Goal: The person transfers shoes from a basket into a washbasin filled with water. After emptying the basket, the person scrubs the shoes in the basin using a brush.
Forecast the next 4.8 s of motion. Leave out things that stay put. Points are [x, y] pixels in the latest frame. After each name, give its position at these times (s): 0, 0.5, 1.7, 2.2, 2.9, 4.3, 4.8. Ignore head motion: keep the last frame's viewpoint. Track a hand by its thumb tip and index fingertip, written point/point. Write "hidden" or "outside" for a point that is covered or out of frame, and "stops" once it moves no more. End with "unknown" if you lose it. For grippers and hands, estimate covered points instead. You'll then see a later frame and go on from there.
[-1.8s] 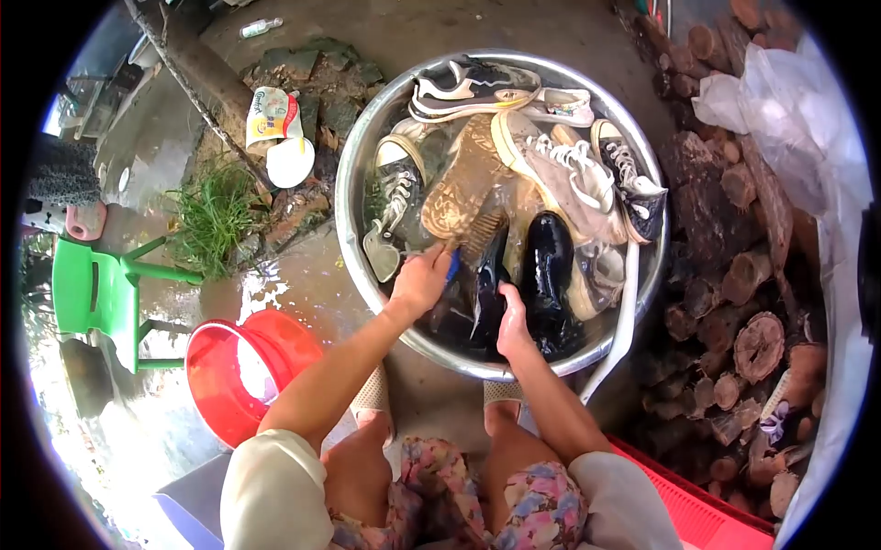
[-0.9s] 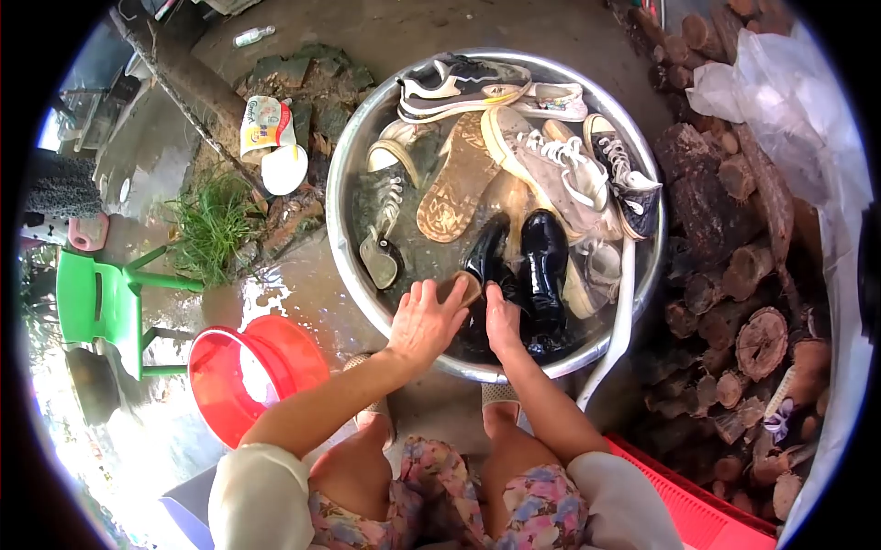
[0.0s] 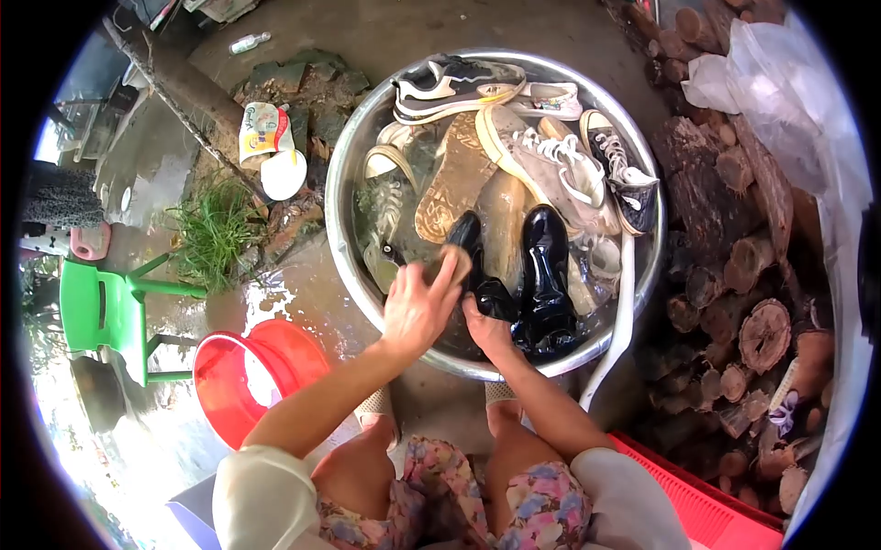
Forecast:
wooden scrub brush with blue bristles: [450, 268] [428, 242] [463, 280] [494, 262] [441, 243] [481, 271] [521, 283]
glossy black ankle boot: [475, 268] [478, 271] [495, 295] [494, 297] [500, 295] [525, 267] [511, 301]
left hand: [446, 284]/[447, 248] [442, 251]/[437, 220] [462, 282]/[469, 253] [503, 293]/[509, 252] [446, 246]/[433, 219] [492, 296]/[467, 248] [513, 305]/[511, 262]
right hand: [470, 296]/[473, 296] [476, 304]/[477, 295] [517, 271]/[500, 263] [519, 267]/[493, 254] [517, 287]/[503, 277] [543, 276]/[569, 252] [519, 290]/[534, 268]

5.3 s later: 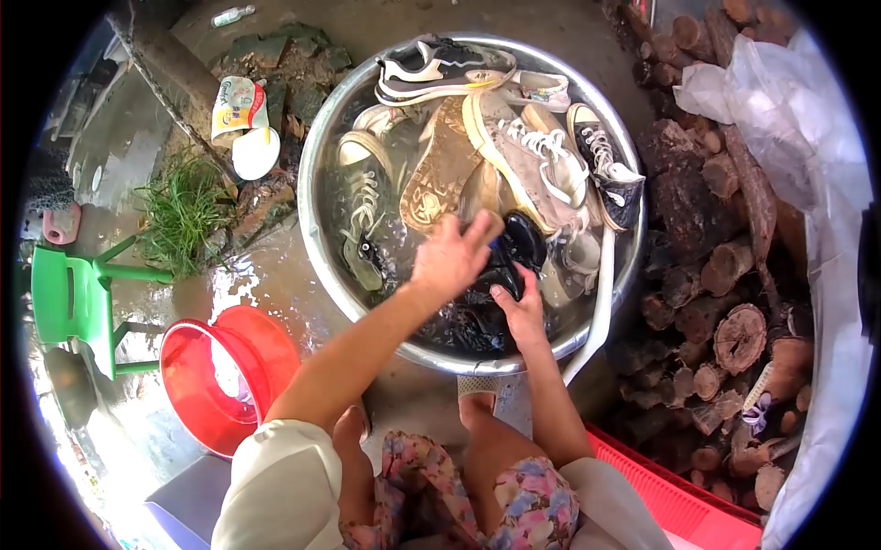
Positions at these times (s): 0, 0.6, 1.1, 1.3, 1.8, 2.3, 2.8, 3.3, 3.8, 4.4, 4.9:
wooden scrub brush with blue bristles: [479, 235] [423, 260] [432, 261] [451, 267] [391, 260] [403, 258] [468, 291] [437, 232] [447, 212] [413, 284] [452, 277]
glossy black ankle boot: [491, 286] [484, 290] [485, 289] [489, 290] [459, 274] [460, 280] [439, 270] [452, 275] [435, 290] [456, 275] [449, 242]
glossy black ankle boot: [524, 247] [524, 247] [524, 247] [524, 247] [524, 247] [524, 247] [524, 247] [524, 247] [524, 247] [524, 247] [534, 266]
left hand: [485, 260]/[485, 220] [443, 281]/[439, 247] [447, 282]/[440, 265] [454, 290]/[452, 272] [383, 247]/[393, 238] [428, 275]/[397, 241] [459, 311]/[454, 258] [443, 264]/[434, 220] [446, 244]/[450, 196] [416, 307]/[405, 261] [447, 301]/[458, 261]
right hand: [493, 288]/[510, 265] [495, 286]/[511, 267] [503, 281]/[519, 263] [503, 283]/[518, 266] [496, 330]/[472, 323] [487, 272]/[484, 266] [492, 264]/[461, 264] [454, 303]/[449, 302] [431, 333]/[433, 325] [484, 337]/[482, 319] [514, 291]/[538, 278]

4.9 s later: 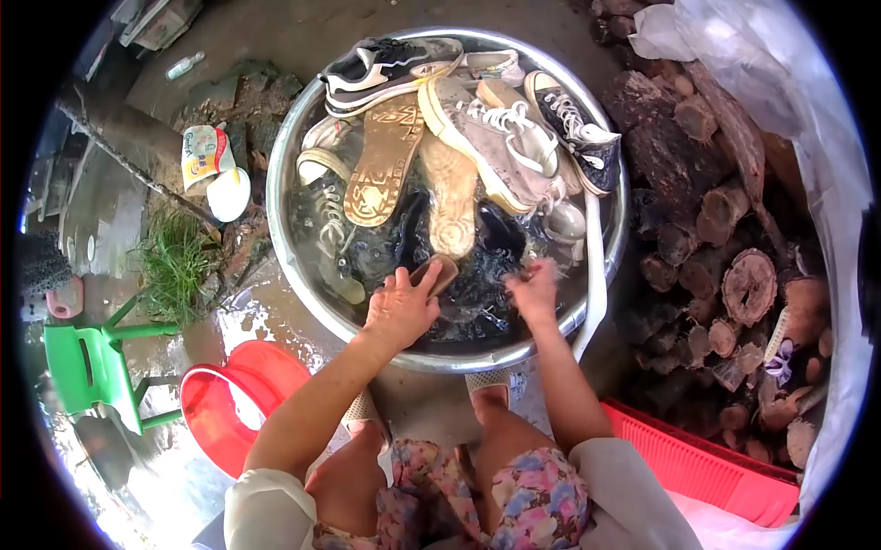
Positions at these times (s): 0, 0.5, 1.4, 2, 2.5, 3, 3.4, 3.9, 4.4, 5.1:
wooden scrub brush with blue bristles: [432, 278] [429, 274] [400, 275] [419, 225] [414, 224] [407, 216] [425, 268] [459, 280] [459, 276] [429, 216]
glossy black ankle boot: [501, 254] [501, 239] [455, 234] [417, 260] [433, 259] [437, 269] [429, 283] [441, 257] [465, 284] [454, 264]
left hand: [431, 303]/[434, 261] [424, 285]/[416, 251] [393, 270]/[388, 247] [425, 256]/[412, 211] [428, 252]/[417, 216] [425, 234]/[409, 204] [432, 282]/[425, 247] [455, 298]/[461, 263] [458, 289]/[460, 251] [432, 231]/[423, 203]
right hand: [502, 279]/[524, 261] [494, 282]/[511, 264] [469, 290]/[494, 241] [438, 266]/[450, 234] [437, 287]/[464, 257] [444, 297]/[468, 258] [446, 297]/[471, 255] [464, 318]/[480, 279] [461, 315]/[478, 265] [443, 304]/[466, 251]

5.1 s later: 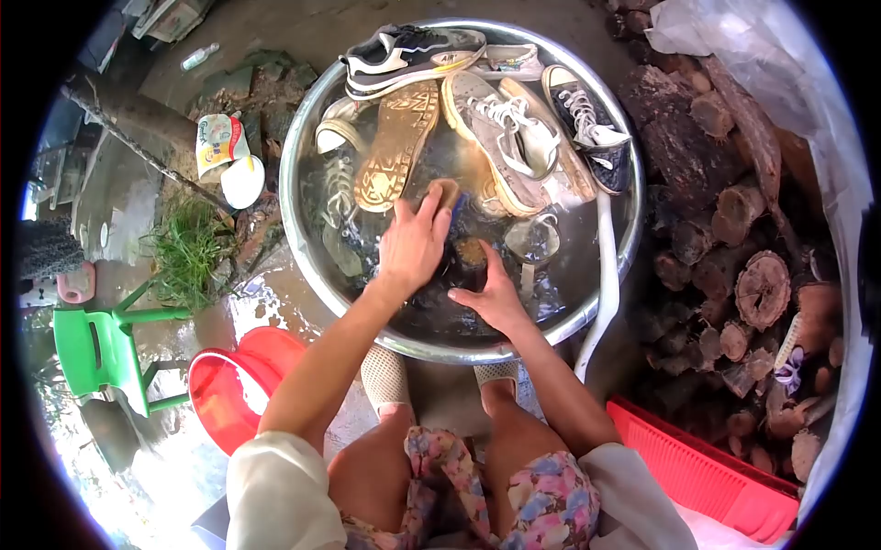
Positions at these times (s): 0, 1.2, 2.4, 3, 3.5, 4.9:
wooden scrub brush with blue bristles: [440, 205] [419, 219] [449, 243] [487, 258] [497, 229] [472, 203]
glossy black ankle boot: [461, 252] [439, 214] [460, 275] [482, 233] [515, 251] [495, 228]
left hand: [443, 220]/[435, 192] [418, 226]/[407, 188] [448, 261]/[443, 229] [486, 277]/[483, 233] [495, 248]/[483, 212] [477, 218]/[465, 186]
right hand: [453, 294]/[478, 242] [460, 231]/[455, 234] [479, 244]/[468, 246] [510, 240]/[474, 231] [541, 238]/[512, 221] [502, 223]/[485, 208]

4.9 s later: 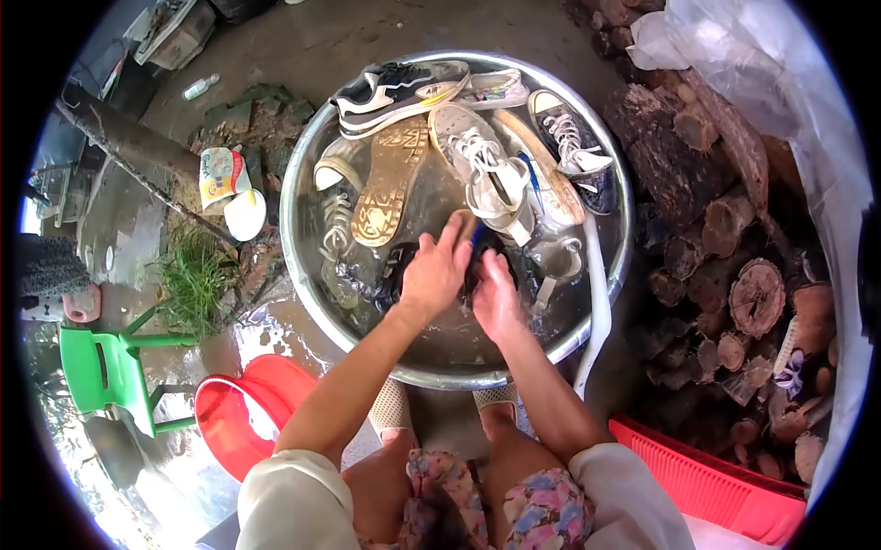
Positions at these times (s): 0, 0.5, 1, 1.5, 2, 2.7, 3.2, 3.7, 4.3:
wooden scrub brush with blue bristles: [461, 235] [447, 261] [456, 269] [414, 279] [435, 277] [366, 293] [332, 266] [353, 244] [401, 240]
glossy black ankle boot: [485, 258] [459, 287] [476, 278] [458, 239] [458, 236] [452, 259] [412, 267] [449, 245] [466, 235]
left hand: [466, 250]/[455, 220] [455, 285]/[460, 264] [458, 293]/[444, 253] [410, 286]/[394, 257] [428, 267]/[426, 252] [349, 285]/[382, 274] [326, 255]/[344, 247] [360, 246]/[335, 237] [414, 257]/[403, 214]
right hand: [491, 254]/[475, 240] [439, 320]/[438, 291] [502, 263]/[477, 267] [459, 290]/[475, 245] [463, 265]/[475, 254] [519, 243]/[492, 226] [450, 298]/[454, 279] [472, 247]/[457, 253] [487, 252]/[476, 253]

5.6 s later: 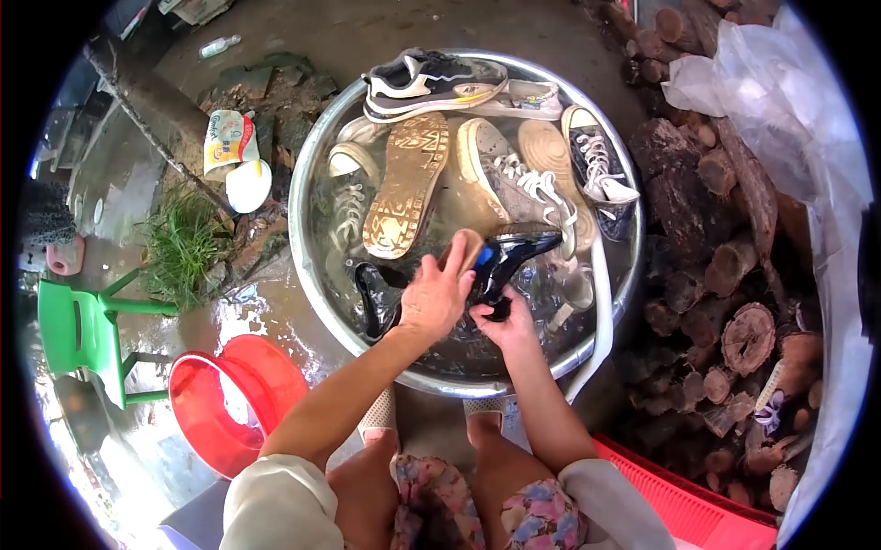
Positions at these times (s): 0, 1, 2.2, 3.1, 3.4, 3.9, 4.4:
wooden scrub brush with blue bristles: [467, 257] [477, 257] [499, 258] [501, 268] [450, 276] [478, 257] [509, 293]
glossy black ankle boot: [507, 261] [498, 266] [505, 284] [509, 282] [501, 280] [522, 284] [532, 293]
left hand: [471, 277]/[461, 234] [479, 282]/[463, 241] [501, 275]/[500, 238] [505, 296]/[506, 259] [456, 297]/[468, 259] [475, 284]/[481, 241] [504, 324]/[523, 285]
right hand: [500, 279]/[487, 271] [506, 275]/[488, 265] [483, 296]/[489, 290] [495, 285]/[485, 283] [497, 286]/[493, 288] [482, 325]/[491, 286] [534, 288]/[506, 280]

